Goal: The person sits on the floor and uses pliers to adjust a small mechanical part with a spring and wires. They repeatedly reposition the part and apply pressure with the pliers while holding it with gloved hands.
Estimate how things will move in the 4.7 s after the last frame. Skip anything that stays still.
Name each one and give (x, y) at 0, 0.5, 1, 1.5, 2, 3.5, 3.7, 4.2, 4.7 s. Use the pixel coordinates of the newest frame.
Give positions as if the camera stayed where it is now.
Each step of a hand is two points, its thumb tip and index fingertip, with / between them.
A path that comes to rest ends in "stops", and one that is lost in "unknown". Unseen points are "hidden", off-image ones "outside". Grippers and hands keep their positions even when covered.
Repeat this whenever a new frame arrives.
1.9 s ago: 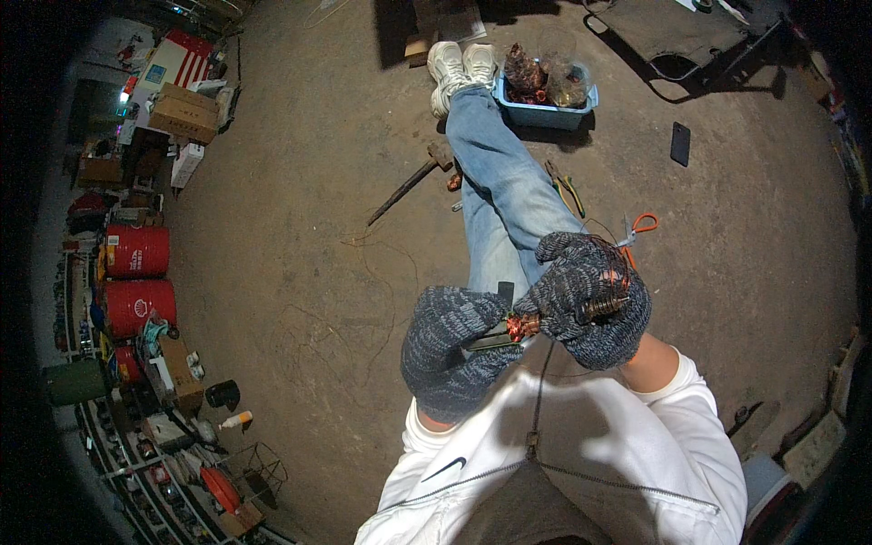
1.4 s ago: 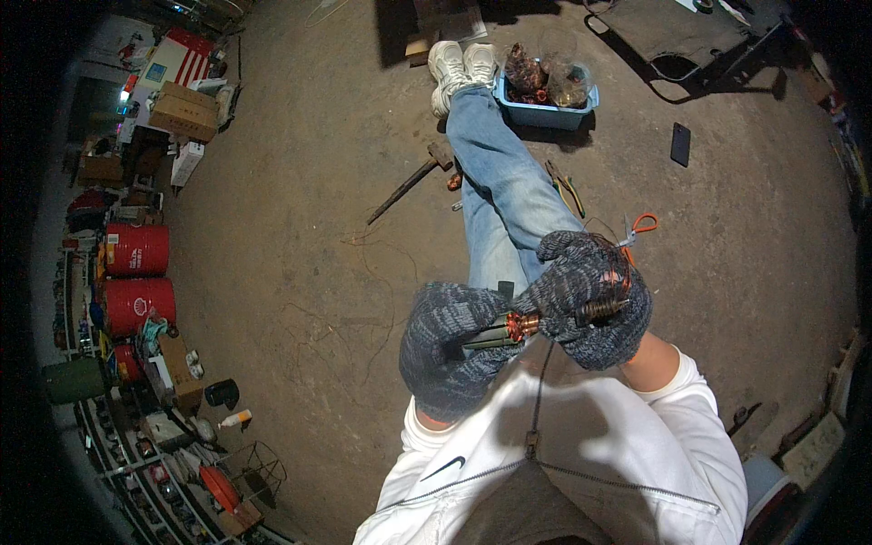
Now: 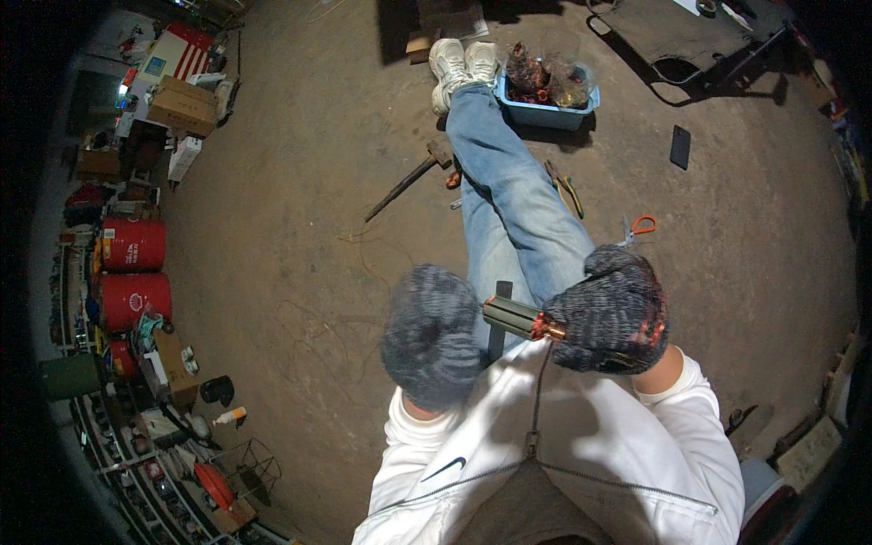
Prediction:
motor armature with worm shaft: (542, 326) (533, 345) (543, 337) (539, 319) (526, 312) (568, 255) (564, 239) (560, 236) (534, 284)
coil of copper wire: (651, 322) (656, 315) (645, 294) (633, 265) (603, 247) (582, 271) (582, 269) (579, 269) hidden
left hand: (489, 324)/(463, 287) (535, 356)/(523, 311) (535, 354)/(519, 318) (532, 333)/(511, 305) (524, 340)/(495, 301) (403, 285)/(390, 271) (408, 284)/(392, 264) (410, 323)/(355, 306) (546, 318)/(523, 266)
right hand: (556, 361)/(534, 331) (554, 381)/(536, 343) (564, 366)/(538, 321) (571, 334)/(561, 263) (564, 287)/(564, 272) (595, 244)/(582, 230) (591, 237)/(576, 230) (585, 237)/(576, 231) (525, 316)/(501, 274)

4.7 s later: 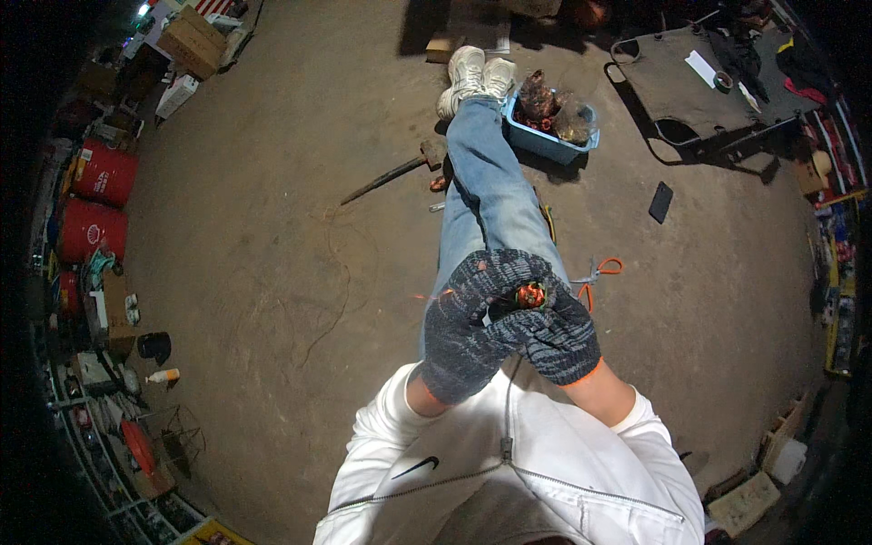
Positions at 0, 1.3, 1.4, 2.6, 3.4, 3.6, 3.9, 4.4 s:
motor armature with worm shaft: (530, 293) (537, 327) (537, 326) (560, 300) (557, 305) (557, 307) (539, 311) (519, 306)
coil of copper wire: hidden hidden hidden hidden hidden hidden (534, 268) (581, 276)
left hand: (536, 326)/(525, 273) (524, 349)/(548, 301) (524, 350)/(548, 301) (530, 364)/(547, 332) (549, 329)/(554, 290) (552, 317)/(556, 283) (534, 329)/(541, 292) (524, 323)/(520, 285)
right hand: (515, 321)/(497, 278) (560, 289)/(540, 272) (562, 288)/(540, 271) (579, 258)/(561, 247) (528, 285)/(510, 268) (496, 306)/(491, 281) (518, 310)/(506, 276) (531, 320)/(537, 282)

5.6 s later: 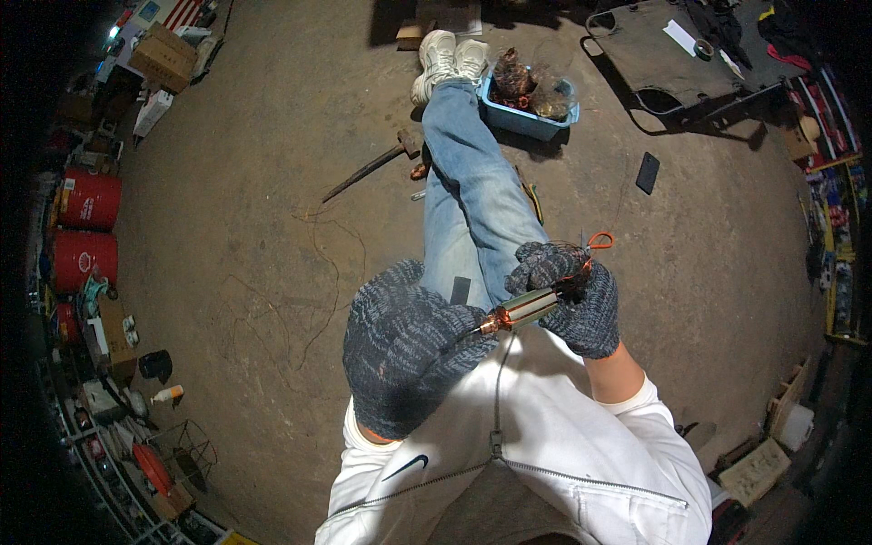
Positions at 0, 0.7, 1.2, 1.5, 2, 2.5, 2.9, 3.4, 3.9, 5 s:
motor armature with worm shaft: (504, 316) (503, 318) (500, 313) (500, 303) (507, 287) (493, 282) (488, 284) (490, 297) (477, 296) (468, 286)
coil of copper wire: (579, 272) (583, 274) (588, 278) (574, 268) (567, 259) (545, 263) (550, 267) (573, 270) (580, 277) (573, 285)
left hand: (492, 343)/(467, 316) (478, 339)/(457, 315) (479, 333)/(464, 306) (486, 324)/(429, 256) (503, 326)/(440, 233) (504, 310)/(482, 246) (506, 313)/(485, 261) (505, 321)/(490, 272) (498, 315)/(487, 277) (483, 288)/(473, 278)
right hand: (527, 314)/(534, 274) (523, 321)/(531, 282) (521, 324)/(530, 280) (515, 313)/(522, 270) (539, 288)/(520, 266) (534, 287)/(508, 272) (523, 291)/(512, 275) (523, 305)/(519, 274) (511, 338)/(525, 283) (504, 333)/(508, 281)

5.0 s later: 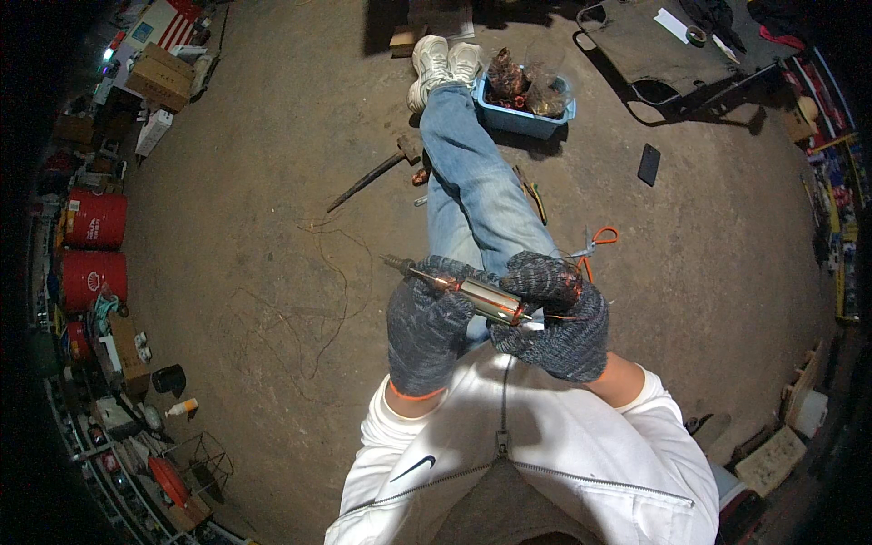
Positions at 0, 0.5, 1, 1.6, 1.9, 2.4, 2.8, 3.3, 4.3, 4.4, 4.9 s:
motor armature with worm shaft: (466, 290) (464, 302) (477, 303) (463, 291) (393, 243) (396, 211) (423, 161) (438, 157) (521, 251) (530, 244) (496, 217)
orange-handled scissors: (591, 248) (591, 248) (591, 248) (591, 248) (591, 248) (591, 248) (591, 248) (594, 236) (658, 228) (682, 238) (648, 252)
coil of copper wire: (570, 283) (568, 281) (565, 274) (558, 279) (566, 223) hidden hidden hidden hidden hidden hidden
left hand: (480, 292)/(472, 282) (503, 323)/(469, 285) (516, 341)/(470, 286) (493, 307)/(466, 265) (422, 253)/(389, 213) (437, 219)/(415, 189) (432, 163)/(411, 143) (449, 165)/(432, 121) (532, 279)/(497, 202) (542, 281)/(495, 194) (535, 263)/(490, 187)
right hand: (503, 334)/(505, 283) (508, 318)/(505, 275) (507, 314)/(508, 275) (490, 309)/(496, 261) (543, 240)/(549, 221) (580, 280)/(589, 271) (574, 269)/(581, 270) (585, 248)/(589, 251) (654, 237)/(635, 206) (680, 242)/(648, 204) (662, 260)/(644, 240)

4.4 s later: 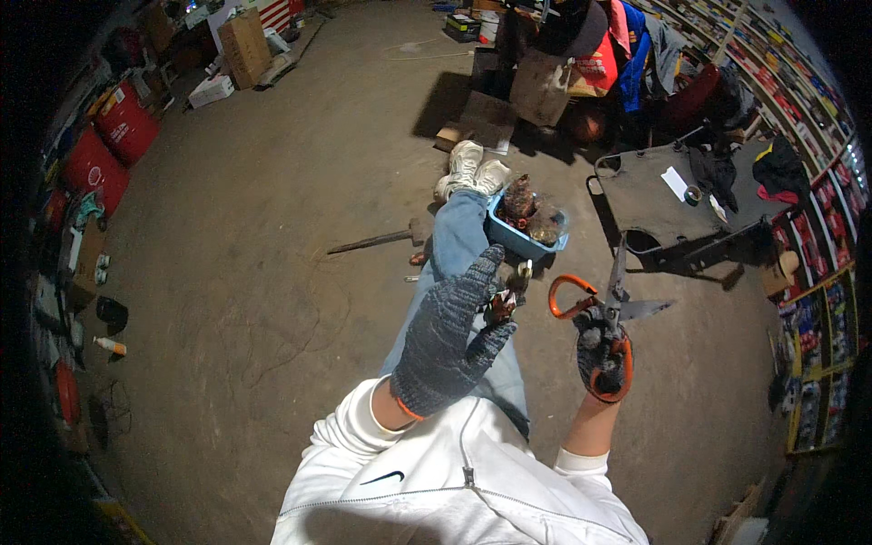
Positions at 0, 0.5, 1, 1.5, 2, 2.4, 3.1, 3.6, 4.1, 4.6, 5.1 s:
motor armature with worm shaft: (505, 300) (485, 283) (481, 299) (469, 303) (451, 308) (437, 286) (434, 285) (433, 302) (418, 313) (418, 314) (414, 298)
orange-handled scissors: (609, 316) (582, 314) (507, 333) (534, 330) (552, 310) (546, 308) (543, 317) (519, 317) (514, 321) (519, 311) (507, 314)
coil of copper wire: hidden hidden hidden hidden hidden hidden hidden (559, 332) (569, 344) (577, 337) (558, 341)
left hand: (505, 332)/(495, 258) (503, 319)/(487, 264) (491, 330)/(492, 271) (487, 344)/(489, 290) (475, 338)/(488, 291) (452, 333)/(464, 281) (415, 294)/(447, 272) (424, 321)/(449, 279) (407, 328)/(437, 287) (440, 331)/(427, 278) (433, 318)/(419, 279)
right hand: (617, 343)/(598, 313) (599, 353)/(587, 336) (482, 388)/(484, 347) (480, 394)/(484, 358) (530, 359)/(524, 339) (517, 371)/(513, 342) (502, 377)/(513, 343) (515, 368)/(531, 337) (520, 385)/(536, 342) (530, 383)/(544, 338) (509, 381)/(529, 344)

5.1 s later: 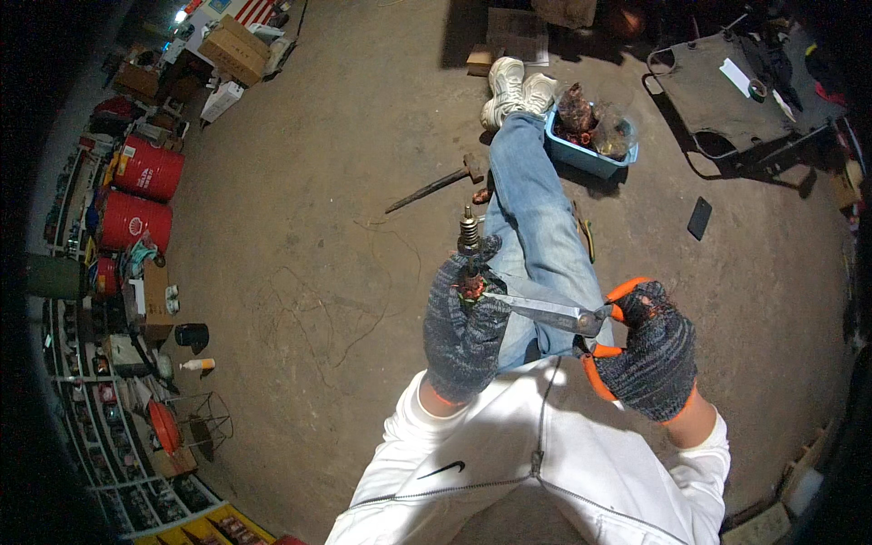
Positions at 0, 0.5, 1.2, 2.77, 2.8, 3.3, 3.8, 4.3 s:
motor armature with worm shaft: (471, 278) (486, 270) (481, 243) (477, 248) (478, 247) (483, 272) (475, 258) (470, 257)
orange-handled scissors: (586, 324) (583, 318) (560, 314) (562, 315) (561, 314) (552, 309) (575, 303) (574, 303)
coil of copper wire: (650, 301) (639, 300) (602, 303) (599, 301) (597, 300) (586, 298) (625, 283) (626, 282)
left hand: (498, 300)/(473, 252) (509, 289)/(487, 244) (499, 270)/(477, 237) (504, 276)/(490, 254) (504, 276)/(490, 254) (529, 294)/(505, 262) (510, 291)/(492, 264) (503, 276)/(483, 261)
right hand: (596, 351)/(616, 309) (586, 347)/(608, 308) (557, 340)/(568, 318) (566, 344)/(581, 309) (563, 343)/(578, 309) (553, 334)/(564, 300) (577, 333)/(596, 290) (579, 333)/(596, 297)

